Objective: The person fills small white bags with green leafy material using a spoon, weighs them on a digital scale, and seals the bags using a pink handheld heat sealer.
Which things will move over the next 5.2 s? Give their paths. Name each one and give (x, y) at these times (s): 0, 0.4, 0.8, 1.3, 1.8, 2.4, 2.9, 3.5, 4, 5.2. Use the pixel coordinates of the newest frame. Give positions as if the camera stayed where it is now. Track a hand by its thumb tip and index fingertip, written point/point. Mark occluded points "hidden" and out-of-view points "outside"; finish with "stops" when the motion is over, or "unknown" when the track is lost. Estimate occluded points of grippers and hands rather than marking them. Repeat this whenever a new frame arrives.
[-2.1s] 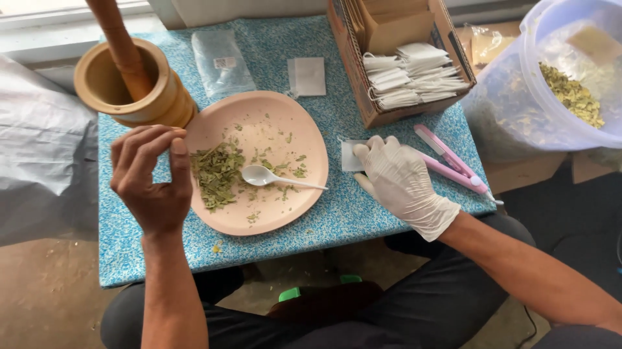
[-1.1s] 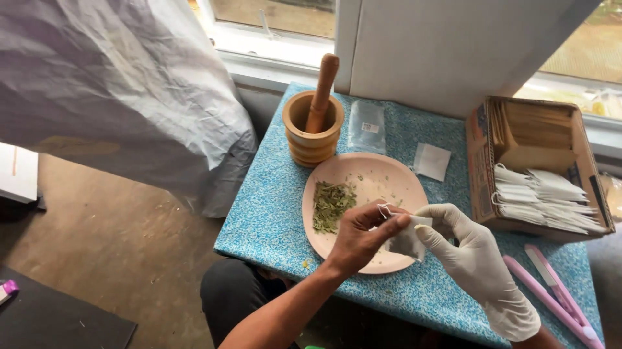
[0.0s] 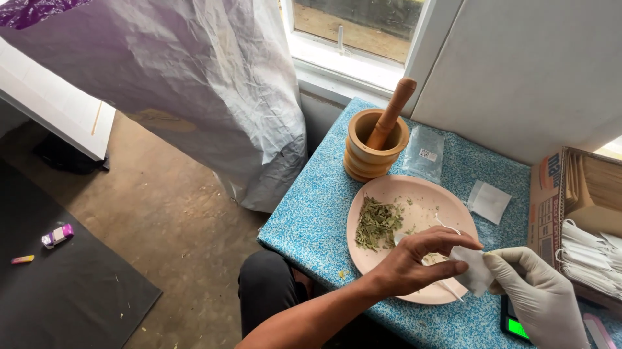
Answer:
filled white tea bag: (472, 269) (466, 269) (431, 223) (447, 204) (484, 226) (461, 220) (467, 226) hidden hidden (470, 248)
pink handheld heat sealer: (598, 333) (598, 333) (598, 333) outside outside (500, 219) (509, 228) (511, 232) (508, 234) (531, 236)
left hand: (466, 269)/(478, 246) (466, 259)/(478, 241) (427, 223)/(439, 194) (439, 204)/(460, 171) (472, 226)/(499, 194) (454, 217)/(479, 181) (467, 230)/(494, 196) (473, 237)/(491, 203) (467, 239)/(463, 175) (473, 242)/(475, 243)
right hand: (491, 261)/(484, 264) (486, 266)/(478, 264) (590, 314)/(598, 300) outside (582, 321)/(570, 291) (480, 240)/(485, 214) (486, 249)/(487, 225) (488, 257)/(486, 228) (488, 258)/(482, 231) (491, 254)/(488, 227)

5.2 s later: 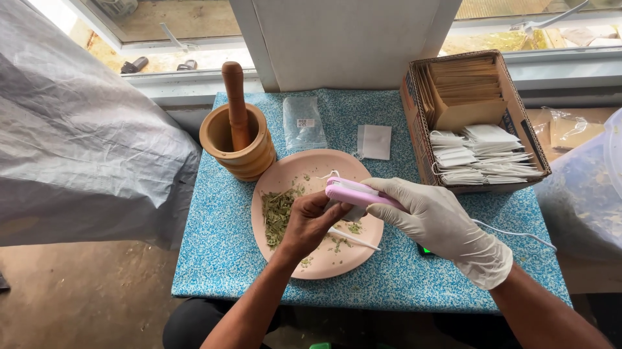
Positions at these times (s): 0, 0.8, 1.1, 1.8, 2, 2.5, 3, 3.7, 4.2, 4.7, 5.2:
filled white tea bag: (354, 209) (353, 203) (356, 202) (358, 196) (358, 195) (347, 159) (346, 168) (356, 192) (322, 159) (326, 165) (344, 181)
pink handheld heat sealer: (365, 196) (366, 194) (368, 192) (373, 186) (372, 181) (364, 149) (360, 156) (372, 177) (474, 206) (486, 234) (488, 244)
left hand: (353, 204)/(357, 203) (343, 196)/(345, 187) (347, 198)/(346, 189) (351, 190)/(350, 182) (354, 187)/(349, 176) (341, 150)/(345, 146) (346, 161)/(341, 153) (357, 183)/(352, 179) (315, 158)/(314, 155) (316, 166)/(320, 163) (332, 182)/(337, 176)
right hand: (370, 208)/(361, 181) (369, 205)/(364, 182) (373, 202)/(365, 182) (374, 200)/(372, 180) (373, 195)/(372, 173) (366, 159)/(364, 145) (360, 161)/(363, 152) (375, 191)/(373, 170) (460, 223)/(473, 197) (482, 247)/(498, 233) (452, 229)/(452, 189)

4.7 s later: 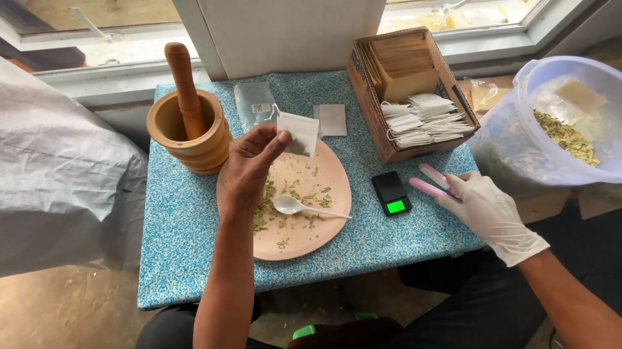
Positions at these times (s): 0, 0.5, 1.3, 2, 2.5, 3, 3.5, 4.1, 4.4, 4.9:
filled white tea bag: (297, 134) (317, 148) (320, 149) (424, 106) (427, 99) stops
white drawstring tea bag: (331, 120) (331, 120) (331, 120) (331, 120) (331, 120) (331, 120) (329, 118) (332, 109) (338, 105) (342, 99)
empty white tea bag: hidden hidden hidden hidden hidden hidden hidden (326, 121) (328, 118) (341, 120)
left hand: (287, 137)/(289, 135) (304, 151)/(307, 147) (318, 155)/(313, 150) (265, 154)/(270, 148) (267, 149)/(270, 149) (262, 143)/(269, 152) (268, 145)/(272, 151) (277, 147)/(279, 154) (282, 147)/(283, 153) (296, 146)/(299, 139)
right hand: (439, 198)/(449, 185) (417, 177)/(414, 141) (313, 149)/(307, 139) (429, 96)/(417, 94) (414, 79)/(414, 75) (338, 140)/(341, 127) (339, 122)/(343, 119) (340, 104)/(340, 99) (340, 106)/(345, 101) (352, 90)/(350, 88)

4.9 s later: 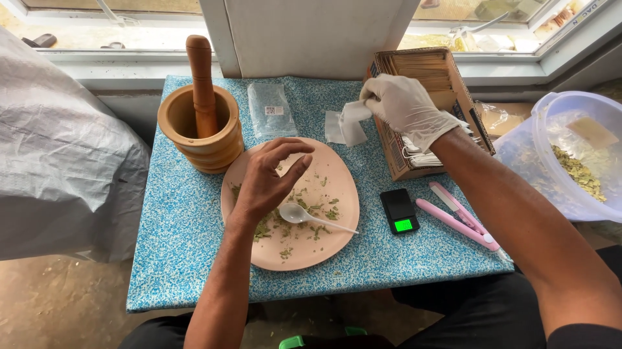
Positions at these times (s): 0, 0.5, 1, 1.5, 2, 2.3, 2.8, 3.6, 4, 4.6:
white drawstring tea bag: (357, 111) (362, 103) (412, 50) (378, 142) (304, 183) (306, 192) (301, 199) (261, 198) (222, 187) (243, 207)
white plastic spoon: (311, 217) (311, 217) (311, 217) (311, 217) (311, 217) (311, 217) (311, 217) (311, 217) (311, 215) (327, 208)
left hand: (310, 155)/(314, 148) (347, 141)/(349, 126) (338, 116)/(339, 121) (330, 142)/(319, 119) (285, 170)/(289, 157) (286, 174)/(293, 163) (267, 186)/(282, 185) (272, 215)/(266, 193) (240, 188)/(235, 175) (256, 202)/(253, 194)
right hand: (368, 103)/(365, 101) (363, 93)/(350, 73) (411, 44)/(402, 13) (360, 129)/(350, 69) (337, 191)/(321, 137) (323, 192)/(310, 158) (303, 194)/(297, 188) (305, 199)/(295, 179) (319, 235)/(325, 210) (346, 203)/(342, 206)

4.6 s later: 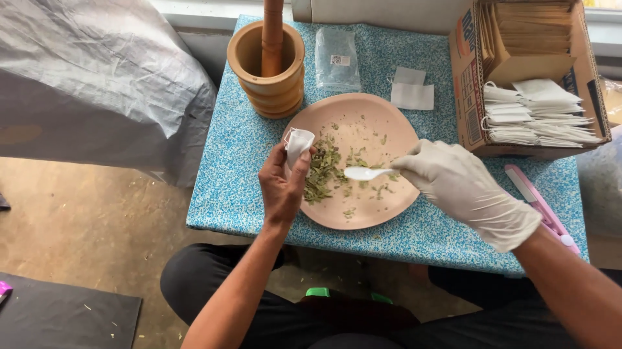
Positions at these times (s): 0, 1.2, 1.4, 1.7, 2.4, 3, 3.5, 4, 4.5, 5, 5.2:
white drawstring tea bag: (297, 149) (296, 128) (299, 132) (316, 153) (335, 162) (324, 149) (289, 127) (296, 127) (312, 138) (341, 156) (344, 158)
white plastic spoon: (379, 173) (357, 172) (365, 169) (387, 158) (375, 141) (370, 121) (394, 136) (351, 168) (384, 149) (390, 131) (385, 128)
left hand: (308, 153)/(307, 144) (303, 132)/(299, 117) (306, 138)/(302, 118) (322, 159)/(321, 133) (345, 174)/(341, 139) (335, 161)/(327, 123) (305, 135)/(291, 103) (313, 136)/(299, 108) (325, 147)/(313, 113) (352, 170)/(346, 134) (352, 177)/(351, 144)
right hand: (401, 171)/(396, 174) (375, 173)/(368, 170) (383, 168)/(374, 167) (411, 155)/(402, 152) (413, 121)/(397, 132) (407, 102)/(397, 101) (413, 135)/(409, 138) (364, 164)/(355, 163) (402, 151)/(388, 145) (416, 125)/(402, 123) (407, 118)/(400, 121)

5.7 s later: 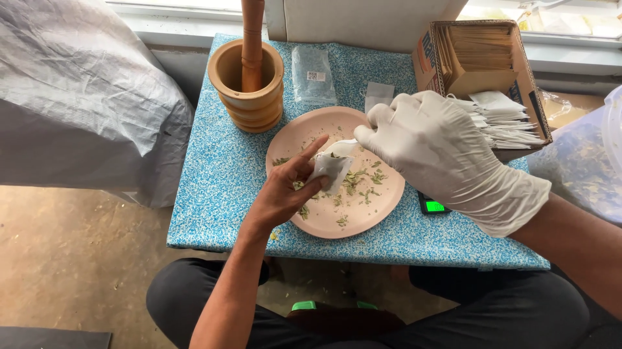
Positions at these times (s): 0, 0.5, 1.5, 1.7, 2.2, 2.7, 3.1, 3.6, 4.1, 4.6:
white drawstring tea bag: (330, 173) (321, 158) (335, 154) (293, 137) (286, 137) (285, 137) (287, 137) (305, 159) (318, 173) (327, 175)
white plastic spoon: (355, 142) (374, 153) (354, 176) (354, 176) (354, 181) (326, 206) (338, 173) (370, 147) (364, 144) (350, 150)
left hand: (327, 181)/(324, 138) (314, 161)/(316, 138) (323, 154)/(328, 149) (277, 138)/(290, 133) (270, 134)/(282, 132) (269, 132)/(282, 131) (271, 132)/(284, 132) (295, 152)/(303, 152) (308, 160)/(317, 158) (314, 166)/(322, 164)
right hand: (391, 113)/(385, 134) (394, 155)/(386, 149) (355, 149)/(348, 142) (366, 167)/(367, 154) (372, 187)/(363, 187) (342, 204)/(340, 205) (352, 181)/(352, 174) (389, 151)/(381, 151) (386, 143)/(380, 141) (370, 132)/(376, 145)

